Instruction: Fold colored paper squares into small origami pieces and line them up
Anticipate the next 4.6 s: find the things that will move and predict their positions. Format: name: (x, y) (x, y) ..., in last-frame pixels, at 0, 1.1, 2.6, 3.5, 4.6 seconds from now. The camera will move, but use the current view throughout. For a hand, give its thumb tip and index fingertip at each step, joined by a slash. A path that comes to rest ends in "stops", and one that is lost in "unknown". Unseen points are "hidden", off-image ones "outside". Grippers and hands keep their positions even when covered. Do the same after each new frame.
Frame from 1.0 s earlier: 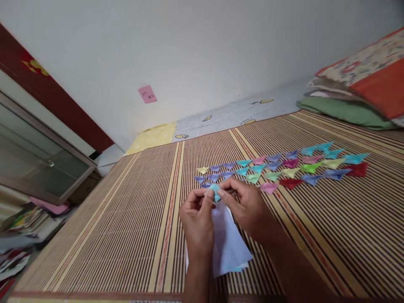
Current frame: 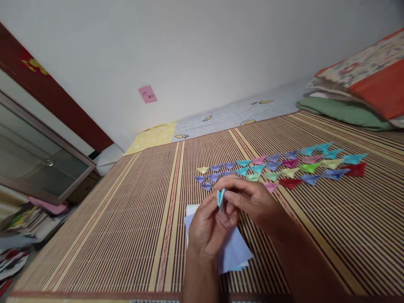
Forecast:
turquoise origami piece: (221, 198) (221, 200) (217, 206) (214, 202) (212, 198)
left hand: (224, 193)/(228, 197) (217, 188)/(227, 193) (214, 192)/(220, 203) (213, 191)/(220, 202) (221, 198)/(223, 199)
right hand: (226, 191)/(218, 192) (226, 188)/(218, 189) (221, 194)/(211, 197) (218, 197)/(218, 204) (220, 198)/(221, 205)

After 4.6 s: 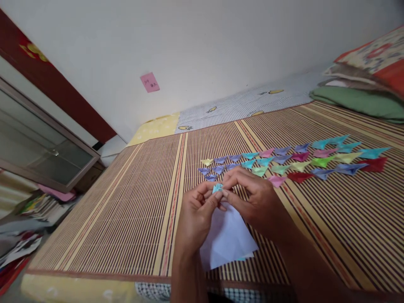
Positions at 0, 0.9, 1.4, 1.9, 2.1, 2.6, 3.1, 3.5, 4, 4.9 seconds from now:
turquoise origami piece: (218, 189) (221, 185) (223, 186) (220, 181) (222, 182) (223, 182) (224, 188) (226, 187) (225, 181) (229, 186)
left hand: (228, 189)/(229, 191) (225, 185)/(222, 166) (224, 184)/(225, 195) (222, 183)/(222, 186) (225, 184)/(225, 192) (221, 180)/(219, 177) (226, 184)/(226, 180) (228, 182)/(229, 189) (222, 178)/(221, 182) (231, 187)/(227, 184)
right hand: (226, 190)/(228, 196) (225, 184)/(226, 190) (226, 186)/(228, 191) (226, 184)/(226, 187) (225, 184)/(226, 190) (230, 183)/(227, 188) (231, 182)/(226, 185) (235, 180)/(232, 187) (239, 177)/(238, 185) (238, 183)/(232, 188)

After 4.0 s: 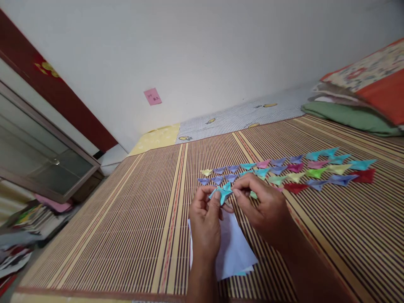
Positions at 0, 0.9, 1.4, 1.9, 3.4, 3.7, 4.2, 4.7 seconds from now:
turquoise origami piece: (224, 193) (228, 197) (229, 196) (227, 197) (229, 202) (232, 202) (232, 199) (227, 195)
left hand: (221, 189)/(220, 193) (230, 198)/(226, 196) (225, 193)/(227, 194) (216, 195)/(222, 193) (224, 199)/(234, 194) (228, 202)/(241, 198) (226, 200)/(235, 201) (221, 197)/(228, 197)
right hand: (237, 189)/(236, 196) (236, 194)/(231, 200) (233, 193)/(232, 200) (233, 193)/(232, 201) (234, 195)/(232, 204) (236, 194)/(235, 204) (240, 199)/(232, 200) (242, 194)/(237, 196)

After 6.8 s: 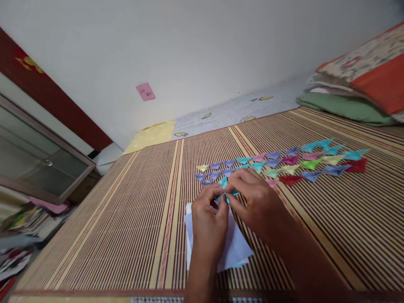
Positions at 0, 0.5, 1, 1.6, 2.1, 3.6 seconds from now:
turquoise origami piece: (225, 195) (224, 195) (224, 199) (272, 170) (363, 180) hidden
left hand: (224, 197)/(231, 194) (214, 187)/(213, 185) (218, 190)/(219, 192) (183, 183)/(187, 182) (192, 185)/(193, 183) (204, 187)/(202, 185)
right hand: (231, 191)/(228, 196) (229, 191)/(229, 198) (224, 194)/(225, 202) (280, 166)/(279, 169) (375, 178)/(376, 182) unknown

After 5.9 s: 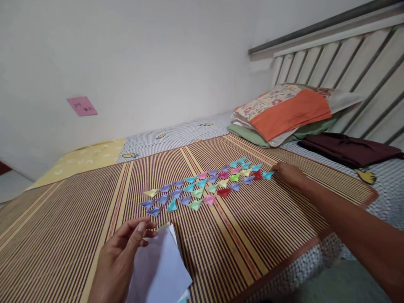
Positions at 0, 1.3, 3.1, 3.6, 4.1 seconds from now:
turquoise origami piece: (268, 175) (257, 173) (276, 174) stops
right hand: (268, 172)/(268, 168) (256, 174)/(256, 170) unknown

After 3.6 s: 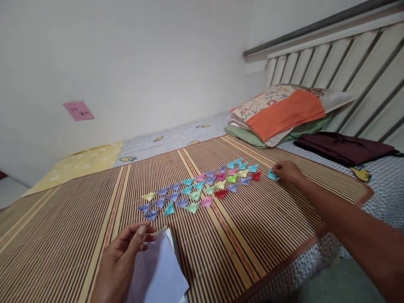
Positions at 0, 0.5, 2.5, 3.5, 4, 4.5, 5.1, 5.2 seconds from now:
turquoise origami piece: (273, 175) (271, 174) (263, 173) stops
lavender paper square: (157, 270) (157, 270) (157, 270) (163, 233) (149, 239) (161, 235) (182, 261) (188, 274)
left hand: (146, 227)/(149, 226) (147, 227)/(150, 227) (94, 240)/(98, 239) (93, 238)/(110, 227) (131, 235)/(137, 224) (135, 232)/(138, 224) (163, 255)/(169, 247) (168, 270)/(175, 266)
right hand: (269, 167)/(270, 163) (265, 164)/(267, 160) (268, 161)/(267, 164) (174, 244)/(193, 237) (164, 237)/(163, 230) (167, 220)/(164, 213) (198, 231)/(197, 229) (210, 240)/(205, 229)

